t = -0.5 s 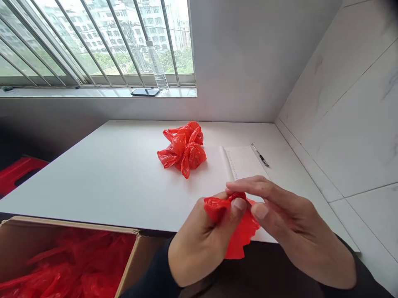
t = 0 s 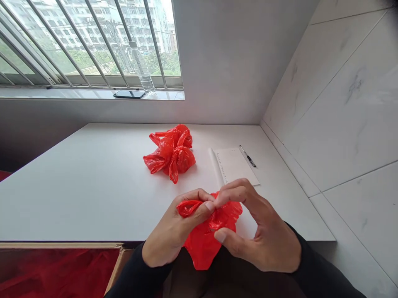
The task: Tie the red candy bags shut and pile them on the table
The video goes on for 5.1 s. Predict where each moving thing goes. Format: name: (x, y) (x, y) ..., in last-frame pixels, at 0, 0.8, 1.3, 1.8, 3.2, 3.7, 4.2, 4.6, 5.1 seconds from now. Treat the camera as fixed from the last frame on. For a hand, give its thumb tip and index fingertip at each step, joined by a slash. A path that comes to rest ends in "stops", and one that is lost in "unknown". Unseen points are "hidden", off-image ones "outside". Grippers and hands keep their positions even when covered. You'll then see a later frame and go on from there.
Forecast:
red plastic candy bag: (208, 232) (219, 230) (212, 226) (218, 236) outside hidden hidden hidden hidden
red plastic candy bag: (183, 160) (183, 160) (183, 160) (183, 160) (183, 160) (183, 160) (183, 161) (188, 178) (207, 213)
left hand: (217, 204)/(215, 213) (205, 217)/(221, 198) (179, 246)/(188, 220) (223, 241)/(222, 215) outside (75, 254)/(61, 270) (182, 175)/(181, 171) (180, 182)/(178, 177) (184, 209)/(183, 214)
right hand: (219, 233)/(212, 207) (215, 202)/(209, 207) (234, 186)/(234, 193) (224, 214)/(224, 206) unknown

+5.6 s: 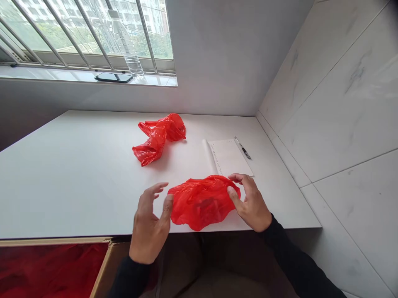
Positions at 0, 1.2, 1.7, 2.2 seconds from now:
red plastic candy bag: (202, 203) (197, 203) (204, 208) (196, 209)
left hand: (175, 197)/(172, 188) (186, 209)/(184, 197) (195, 207)/(186, 200) (178, 194)/(183, 192)
right hand: (227, 188)/(226, 181) (218, 214)/(207, 212) (228, 213)/(219, 213) unknown

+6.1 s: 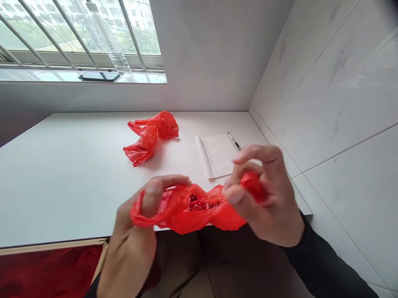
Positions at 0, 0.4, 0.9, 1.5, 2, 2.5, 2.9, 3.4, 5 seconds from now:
red plastic candy bag: (198, 209) (211, 218) (213, 207) (221, 217) (203, 211) (205, 214) (206, 216) (204, 209) (111, 233)
right hand: (226, 192)/(232, 168) (195, 236)/(193, 208) (231, 175)/(216, 163) (213, 185)/(204, 178) (214, 197)/(214, 196) (201, 187)/(195, 178) (196, 190)/(195, 191) (211, 170)/(213, 170) unknown

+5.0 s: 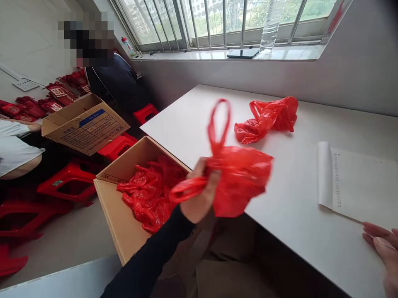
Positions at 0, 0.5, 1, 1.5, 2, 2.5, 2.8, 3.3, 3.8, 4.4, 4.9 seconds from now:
red plastic candy bag: (238, 176) (147, 187) hidden hidden hidden hidden hidden hidden hidden hidden hidden
red plastic candy bag: (255, 125) (255, 125) (255, 125) (258, 119) (294, 167) (293, 182) (304, 192) (309, 195) (310, 197) (318, 196) (340, 200)
left hand: (214, 171)/(217, 169) (160, 197)/(154, 190) (170, 166)/(166, 171) (256, 139)/(256, 134) (277, 189)/(283, 189) (283, 194)/(283, 189) (282, 203)/(288, 192) (272, 188)/(276, 184) (284, 192)/(284, 193) (285, 176)/(281, 172) (305, 186)/(308, 179)

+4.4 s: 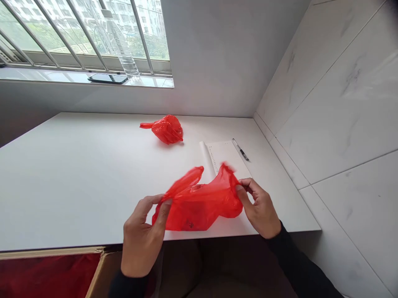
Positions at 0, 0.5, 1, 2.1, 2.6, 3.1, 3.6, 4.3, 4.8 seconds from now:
red plastic candy bag: (196, 205) (196, 207) (186, 213) (185, 220) (183, 220) (185, 220) (185, 216) (213, 208) (220, 247)
left hand: (171, 203)/(170, 200) (175, 210)/(177, 201) (180, 224)/(162, 220) unknown
right hand: (236, 187)/(233, 190) (212, 211)/(201, 192) (203, 221)/(199, 217) (212, 204)/(211, 204) (204, 214)/(198, 198) (213, 220)/(206, 217) (215, 215)/(203, 203) (250, 181)/(245, 181) (215, 227)/(201, 200)

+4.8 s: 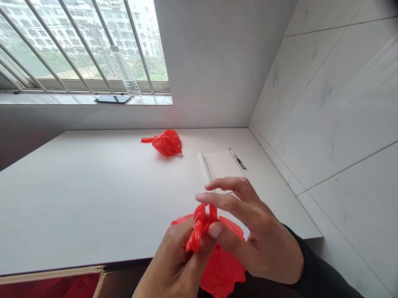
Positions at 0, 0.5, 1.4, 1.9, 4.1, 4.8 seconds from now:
red plastic candy bag: (216, 252) (211, 252) (205, 263) (199, 251) (84, 288) outside
right hand: (212, 233)/(198, 209) (221, 241)/(222, 251) (207, 232)/(190, 213) (215, 217)/(216, 225) (218, 231)/(208, 230) (212, 233)/(212, 228)

